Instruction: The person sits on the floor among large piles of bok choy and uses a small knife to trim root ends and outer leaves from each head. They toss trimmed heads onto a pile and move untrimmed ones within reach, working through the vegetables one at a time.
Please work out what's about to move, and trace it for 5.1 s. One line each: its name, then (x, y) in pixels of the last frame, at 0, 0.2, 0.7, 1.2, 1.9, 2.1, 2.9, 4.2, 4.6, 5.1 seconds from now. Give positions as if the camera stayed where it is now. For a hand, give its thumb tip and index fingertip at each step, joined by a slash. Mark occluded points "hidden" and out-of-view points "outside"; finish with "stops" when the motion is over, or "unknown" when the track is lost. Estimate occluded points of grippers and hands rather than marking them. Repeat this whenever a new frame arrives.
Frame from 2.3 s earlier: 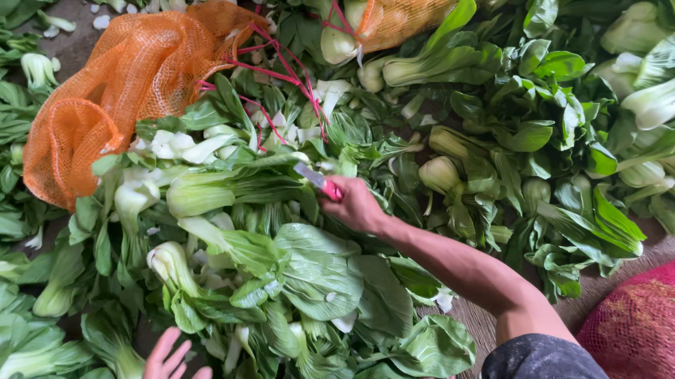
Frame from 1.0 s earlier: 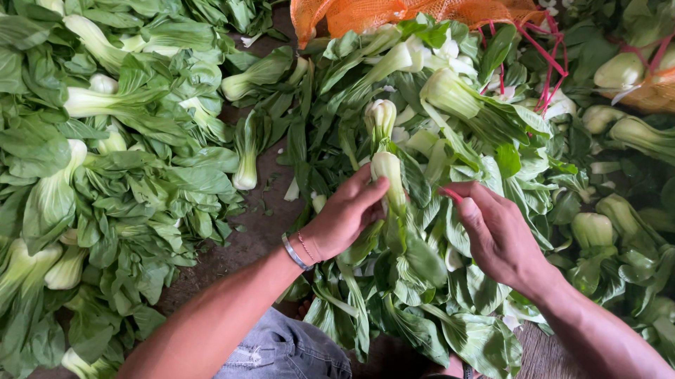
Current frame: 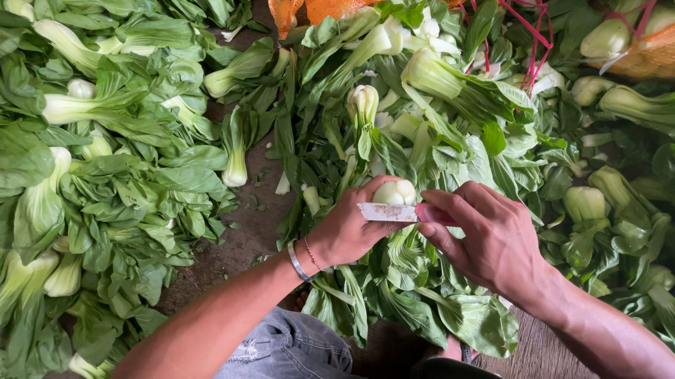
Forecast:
small knife with pink-red handle: (413, 214) (415, 218) (420, 210) (471, 169) (460, 168) (443, 181) (552, 67) (585, 195) (583, 196) (642, 144)
small bok choy head: (394, 202) (396, 206) (399, 203) (395, 202) (416, 203) (421, 215) outside hidden hidden hidden
large bok choy head with thick pale base: (586, 217) (586, 217) (586, 217) (586, 217) (586, 217) (586, 217) (586, 217) (586, 217) (584, 215) (570, 208)
left hand: (410, 222)/(408, 187) (411, 224)/(409, 191) (411, 221)/(407, 186) (412, 215)/(417, 192) (418, 217)/(413, 192) (426, 229)/(416, 207) (382, 215)/(364, 199) (372, 265)/(376, 232) (372, 266)/(377, 232) (418, 225)/(419, 184)
right hand: (422, 228)/(429, 197) (424, 228)/(428, 198) (432, 218)/(435, 193) (444, 198)/(443, 170) (436, 203)/(424, 181) (434, 215)/(430, 200) (522, 29)/(526, 16) (564, 203)/(603, 178) (562, 215)/(616, 179) (603, 192)/(583, 130)

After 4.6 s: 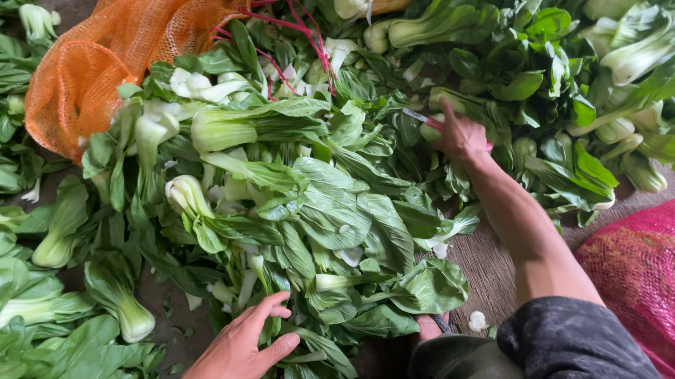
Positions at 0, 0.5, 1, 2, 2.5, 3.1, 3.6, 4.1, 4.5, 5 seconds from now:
small knife with pink-red handle: (430, 122) (397, 98) (256, 188) (259, 222) (291, 179) (266, 211) (309, 183) (259, 219) (270, 222) (275, 206)
large bok choy head with thick pale base: (439, 139) (372, 205) (229, 297) (204, 333) (227, 330) (213, 323) (198, 363) (226, 298) (231, 300) (233, 299)
left hand: (294, 336)/(285, 290) (282, 296)/(270, 242) (224, 267)/(225, 227) (272, 302)/(261, 233) (271, 319)/(257, 236) (239, 303)/(247, 239) (222, 332)/(266, 283) (281, 272)/(232, 244) (289, 279)/(249, 253) (282, 280)/(246, 246)
right hand: (427, 147)/(441, 93) (395, 163)/(359, 104) (260, 222)/(252, 195) (267, 285)/(228, 210) (303, 228)/(273, 203) (261, 253)/(244, 201) (321, 225)/(284, 203) (272, 277)/(244, 209) (271, 266)/(253, 212) (266, 252)/(259, 210)

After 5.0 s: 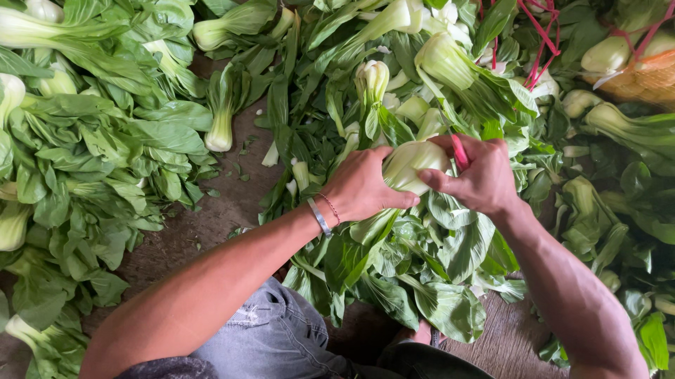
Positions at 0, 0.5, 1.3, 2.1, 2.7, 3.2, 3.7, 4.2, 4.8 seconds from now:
small knife with pink-red handle: (459, 151) (497, 117) (445, 190) hidden hidden (527, 134) (431, 194) (432, 196) (440, 196)
large bok choy head with thick pale base: (406, 181) (411, 180) (383, 172) (415, 193) (386, 189) (366, 193) (402, 175) (408, 172) (413, 176)
left hand: (416, 204)/(395, 159) (419, 210)/(402, 152) (412, 192)/(415, 155) (426, 219)/(415, 155) (377, 151)/(392, 149) (371, 140)/(394, 142) (414, 209)/(410, 153) (420, 208)/(412, 146) (417, 208)/(408, 144)
right hand: (422, 174)/(434, 143) (481, 116)/(468, 134) (448, 202)/(459, 183) (470, 173)/(477, 168) (511, 150)/(521, 168) (530, 147)/(514, 163) (437, 209)/(453, 195) (440, 214)/(461, 195) (447, 207)/(467, 187)

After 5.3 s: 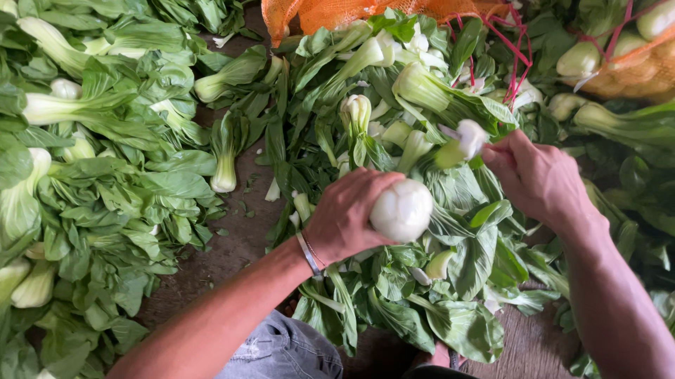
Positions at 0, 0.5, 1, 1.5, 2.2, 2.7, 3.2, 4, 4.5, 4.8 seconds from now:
small knife with pink-red handle: (464, 140) (422, 226) (446, 171) (447, 182) (485, 167) (515, 182) (608, 230) (606, 237) (622, 173) (471, 192)
large bok choy head with thick pale base: (400, 211) (397, 197) (401, 208) (402, 195) (218, 232) hidden hidden hidden hidden hidden
medium bok choy head with pale green stalks: (605, 213) (605, 213) (605, 213) (605, 213) (605, 213) (605, 213) (605, 213) (604, 223) (549, 174) (400, 187)
left hand: (410, 238)/(399, 176) (408, 223)/(389, 164) (409, 234)/(397, 172) (423, 229)/(400, 173) (209, 208)/(215, 208) (77, 142)/(83, 133) (245, 245)/(278, 233) (335, 278)/(337, 236) (403, 257)/(396, 222) (390, 176)/(397, 151)
right hand: (486, 156)/(496, 152) (433, 241)/(452, 219) (457, 189)/(476, 183) (448, 194)/(467, 172) (456, 168)/(473, 158) (495, 190)/(513, 181) (598, 235)/(608, 241) (579, 241)/(601, 245) (592, 207)/(581, 187) (456, 228)/(443, 193)

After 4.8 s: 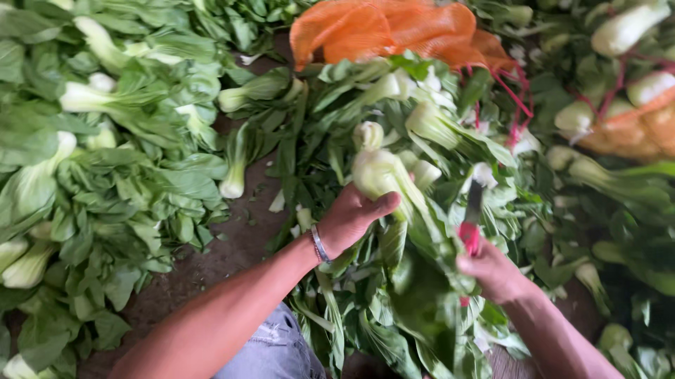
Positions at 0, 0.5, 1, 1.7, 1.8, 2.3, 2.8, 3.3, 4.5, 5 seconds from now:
small knife with pink-red handle: (470, 226) (426, 233) (421, 243) (438, 231) (450, 197) (427, 226) (512, 200) (461, 214) (460, 217) (454, 212)
medium bok choy head with pale green stalks: (406, 211) (385, 215) (393, 227) (396, 230) (403, 248) (401, 247) (450, 216) (422, 222) (405, 225) (399, 222)
left hand: (398, 199)/(405, 178) (398, 238)/(394, 193) (404, 259)/(403, 215) (405, 262)/(408, 220) (405, 278)/(413, 236) (407, 235)/(413, 224) (376, 215)/(357, 201) (432, 249)/(416, 193) (406, 246)/(410, 213) (408, 240)/(412, 196)
right hand: (453, 259)/(443, 225) (430, 247)/(440, 222) (424, 246)/(439, 230) (442, 233)/(454, 232) (466, 201)/(477, 206) (403, 263)/(414, 221) (477, 217)/(464, 202) (436, 237)/(435, 208) (432, 257)/(430, 231) (421, 244)/(433, 223)

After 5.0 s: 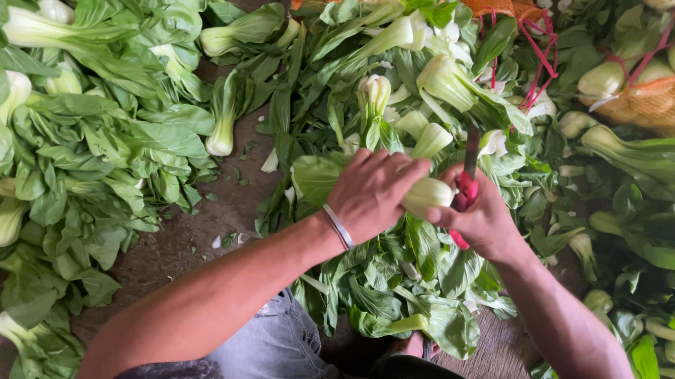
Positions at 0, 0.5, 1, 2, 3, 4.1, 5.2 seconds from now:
small knife with pink-red handle: (467, 181) (454, 203) (491, 164) (435, 194) (431, 217) (422, 235) (470, 188)
medium bok choy head with pale green stalks: (413, 194) (412, 215) (404, 166) (397, 178) (394, 198) (393, 218) outside
left hand: (413, 209)/(423, 162) (416, 223)/(408, 201) (413, 179)/(400, 150) (396, 187)/(413, 187) (399, 226)/(417, 202) (384, 205)/(394, 244) outside/(256, 29)
right hand: (429, 215)/(442, 192) (428, 244)/(447, 214) (450, 191)/(471, 127) (439, 206)/(444, 187) (437, 229)/(447, 215) (422, 246)/(437, 222) (474, 185)/(458, 204)

